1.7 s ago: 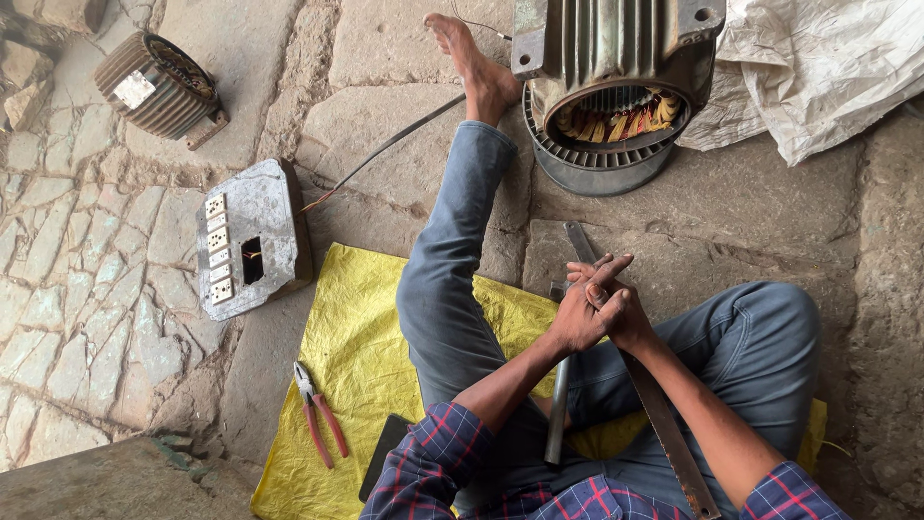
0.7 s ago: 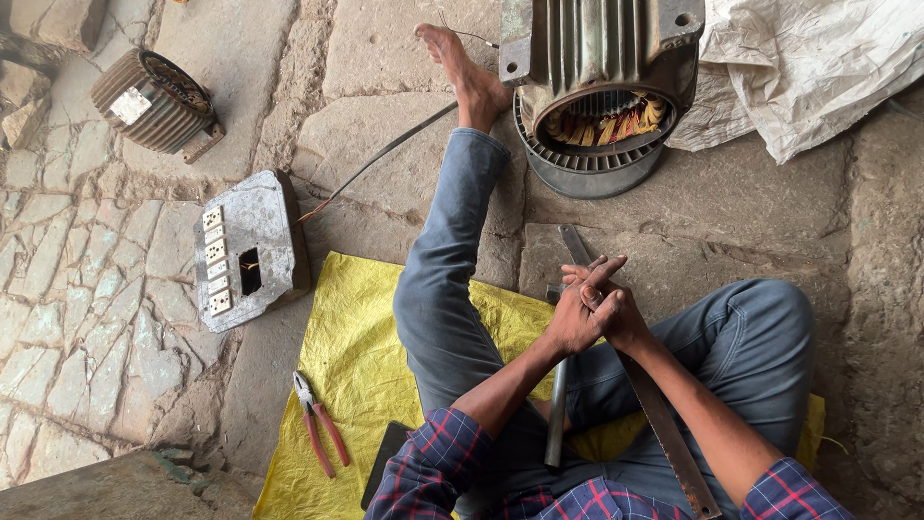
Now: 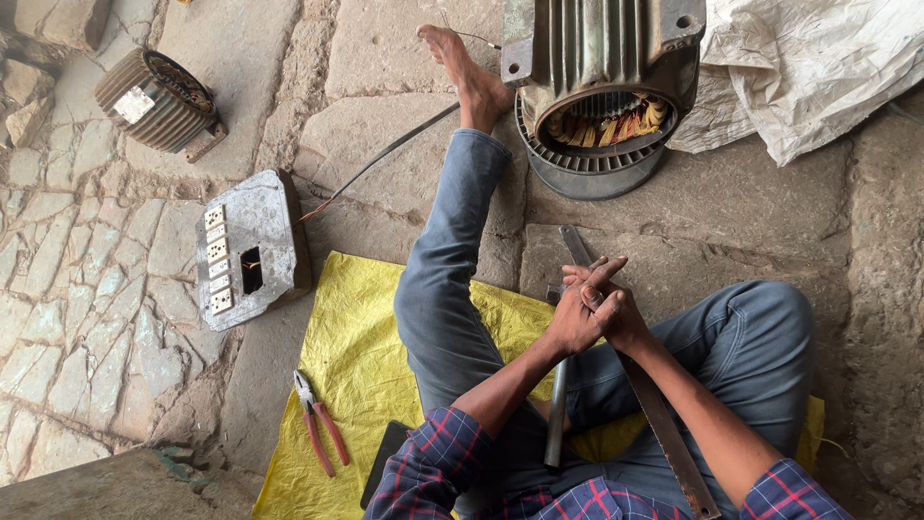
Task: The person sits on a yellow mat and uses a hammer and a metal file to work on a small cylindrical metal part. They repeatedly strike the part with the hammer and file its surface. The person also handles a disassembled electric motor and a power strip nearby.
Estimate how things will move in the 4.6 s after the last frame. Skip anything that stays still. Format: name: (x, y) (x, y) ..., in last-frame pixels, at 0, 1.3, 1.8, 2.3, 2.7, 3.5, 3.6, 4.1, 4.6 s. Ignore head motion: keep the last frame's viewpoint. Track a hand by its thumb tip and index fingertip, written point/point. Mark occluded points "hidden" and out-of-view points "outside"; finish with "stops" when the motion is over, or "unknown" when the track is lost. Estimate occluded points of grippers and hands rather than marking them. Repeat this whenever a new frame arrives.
hammer with silver metal handle: (560, 380) (570, 333) (561, 331) (570, 278) (590, 235) (618, 194) (617, 197) (602, 207) (570, 251)
long flat dark saw blade: (638, 383) (640, 271) (614, 272) (626, 271) (627, 269) (618, 265) (617, 262) (623, 260) (623, 266)
left hand: (621, 297)/(619, 255) (577, 354)/(591, 295) (565, 338)/(563, 282) (566, 301)/(552, 258) (571, 247)/(545, 200) (585, 191)/(580, 154) (585, 188)/(579, 152) (583, 204)/(569, 162) (551, 273)/(529, 235)
right hand: (584, 288)/(566, 268) (628, 332)/(646, 311) (614, 319)/(597, 310) (622, 292)/(604, 304) (620, 286)/(605, 302) (612, 288)/(600, 305) (609, 286)/(601, 305) (617, 288)/(596, 299) (620, 295)/(602, 306)

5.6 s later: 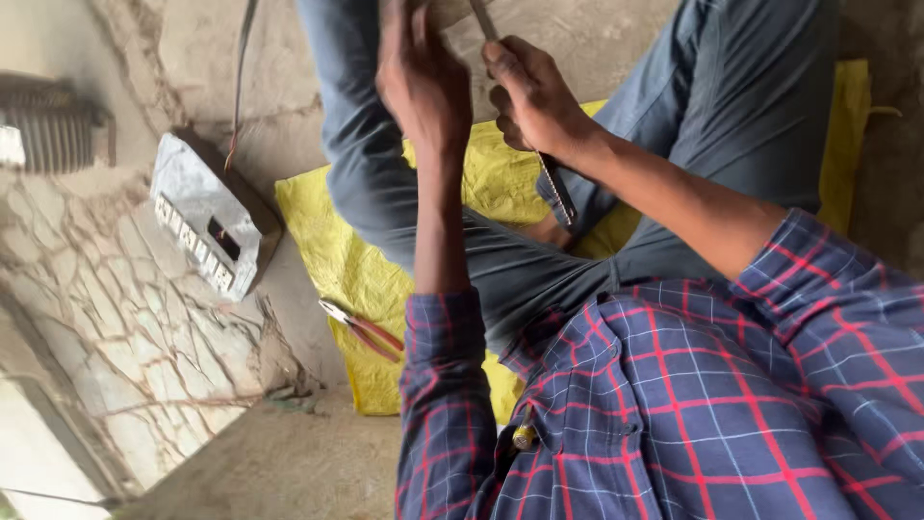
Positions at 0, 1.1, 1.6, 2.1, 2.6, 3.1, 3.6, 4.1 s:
hammer with silver metal handle: hidden hidden hidden hidden hidden (384, 29) (378, 74) (383, 93)
long flat dark saw blade: (487, 26) (522, 136) (516, 118) (548, 180) (523, 133) (492, 48) (502, 86) (491, 64)
left hand: (407, 9)/outside (403, 12)/(389, 28) (373, 25)/(368, 35) (363, 39)/(341, 17) (392, 17)/(389, 15) (396, 19)/outside (396, 97)/(355, 60) (403, 111)/(360, 74)
right hand: (483, 63)/(472, 79) (460, 37)/(471, 76) (455, 30)/(467, 63) (484, 39)/(483, 75) (469, 30)/(469, 41) (497, 63)/(503, 96) (510, 121)/(514, 147) (494, 85)/(496, 122)

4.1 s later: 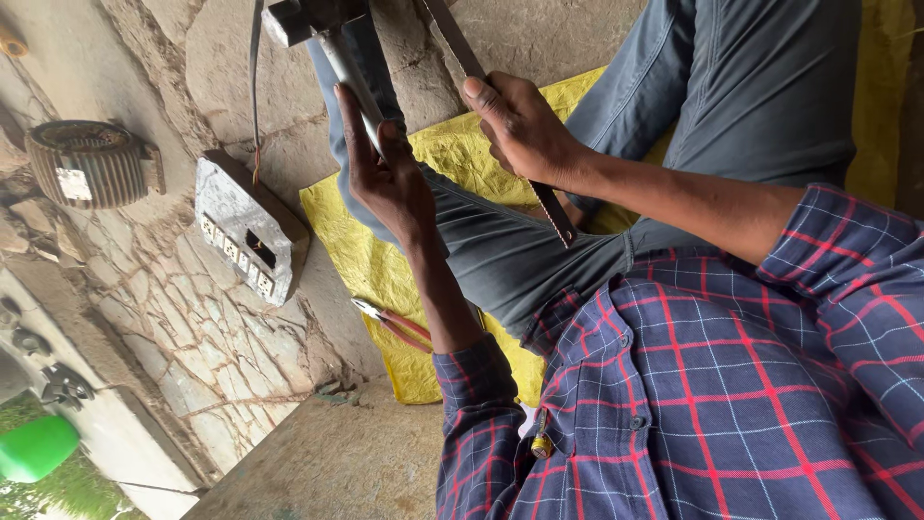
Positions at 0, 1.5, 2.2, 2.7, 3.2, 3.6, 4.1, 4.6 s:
hammer with silver metal handle: (364, 104) (333, 75) (378, 12) (372, 31) hidden hidden hidden (338, 43)
long flat dark saw blade: (468, 61) (466, 66) (470, 54) (455, 39) (525, 155) (519, 153) (507, 155) (508, 147)
left hand: (386, 119)/(338, 88) (362, 103)/(309, 70) (376, 20)/outside (369, 15)/outside (379, 22)/outside (371, 10)/outside (358, 25)/outside (349, 41)/(303, 6)
right hand: (470, 84)/(483, 119) (480, 95)/(488, 124) (481, 76)/(494, 109) (462, 53)/(474, 91) (456, 44)/(447, 68) (448, 33)/(419, 36) (440, 53)/(445, 74) (448, 73)/(434, 47)

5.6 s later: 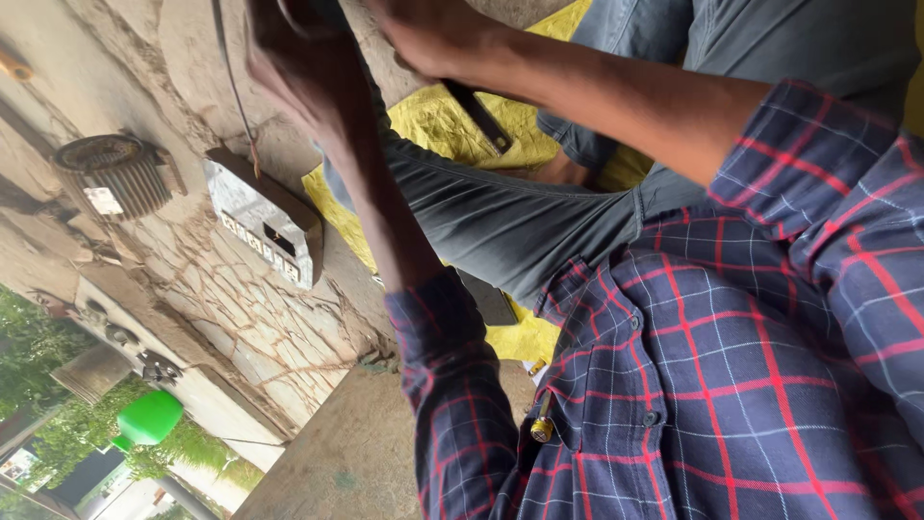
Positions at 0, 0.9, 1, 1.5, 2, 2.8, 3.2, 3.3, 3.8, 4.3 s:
hammer with silver metal handle: hidden (297, 48) (271, 62) (279, 18) (233, 36) (253, 19) (285, 16) (308, 15) (277, 61) (269, 72)
long flat dark saw blade: (472, 110) (479, 113) (382, 7) (493, 127) (400, 28) (504, 128) (494, 116) outside (425, 75) (398, 24)
left hand: (269, 24)/outside (309, 62)/(269, 31) (300, 95)/(258, 65) (278, 7)/outside (274, 42)/(237, 10) (288, 19)/outside (296, 17)/outside (301, 24)/outside (302, 78)/(264, 44) (303, 110)/(262, 81)
right hand: outside/(338, 1) outside/(407, 60) (377, 14)/(419, 77) outside/(391, 29) (410, 50)/(446, 88) (387, 0)/(429, 53) outside/(388, 24) (400, 23)/(432, 71) (445, 108)/(473, 143) (404, 49)/(442, 92)

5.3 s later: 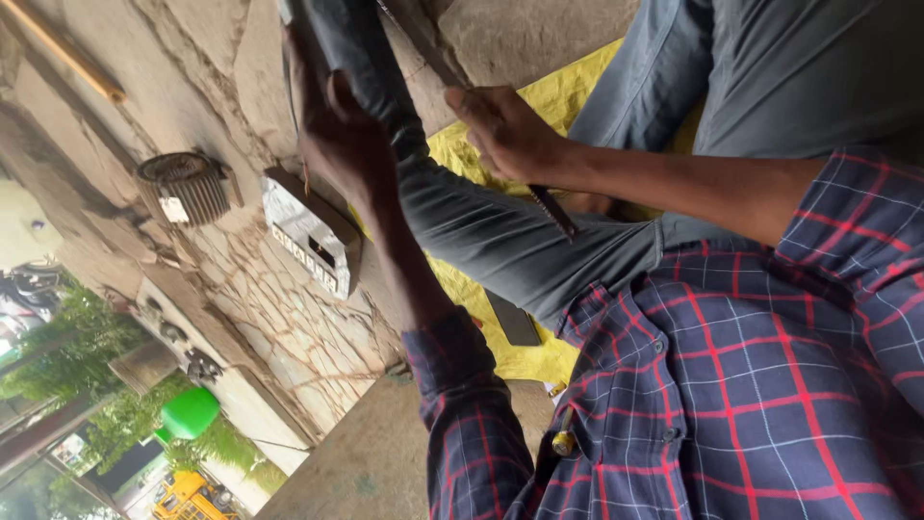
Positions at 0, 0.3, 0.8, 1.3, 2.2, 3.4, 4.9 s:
hammer with silver metal handle: (315, 61) (288, 74) (313, 48) (316, 58) (325, 103) hidden (307, 53)
long flat dark saw blade: (445, 69) (443, 64) (440, 56) (450, 72) (445, 83) (510, 160) (497, 137)
left hand: (323, 63)/(295, 33) (309, 102)/(266, 70) (316, 76)/(276, 40) (330, 65)/(298, 34) (348, 132)/(314, 106) (340, 53)/(309, 25) (312, 55)/(271, 29)
right hand: (451, 91)/(478, 124) (446, 86)/(474, 125) (451, 82)/(483, 119) (454, 91)/(487, 124) (454, 116)/(477, 146) (418, 54)/(420, 81) (440, 59)/(388, 7)

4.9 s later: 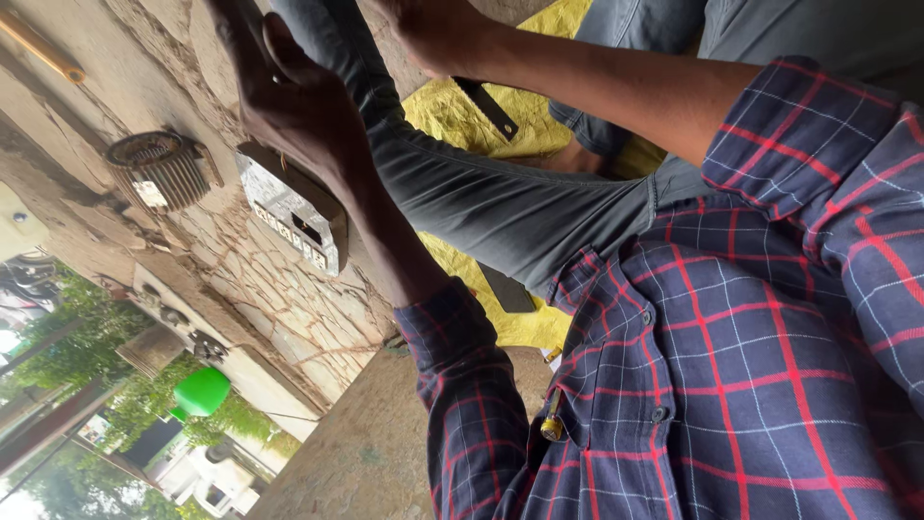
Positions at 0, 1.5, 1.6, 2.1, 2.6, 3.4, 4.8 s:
hammer with silver metal handle: (256, 22) (251, 60) (251, 61) (254, 59) (251, 55) (284, 35) (268, 52)
long flat dark saw blade: (482, 104) (480, 102) (480, 100) (481, 100) (485, 99) (464, 122) (411, 25)
left hand: (261, 24)/outside (271, 84)/(223, 60) (271, 85)/(223, 61) (277, 86)/(229, 61) (273, 89)/(218, 59) (285, 23)/outside (280, 31)/outside
right hand: (414, 20)/outside (379, 7)/(416, 53) (381, 15)/(414, 54) (379, 15)/(399, 47) outside/(380, 22) outside/(374, 41) (416, 46)/(453, 92)

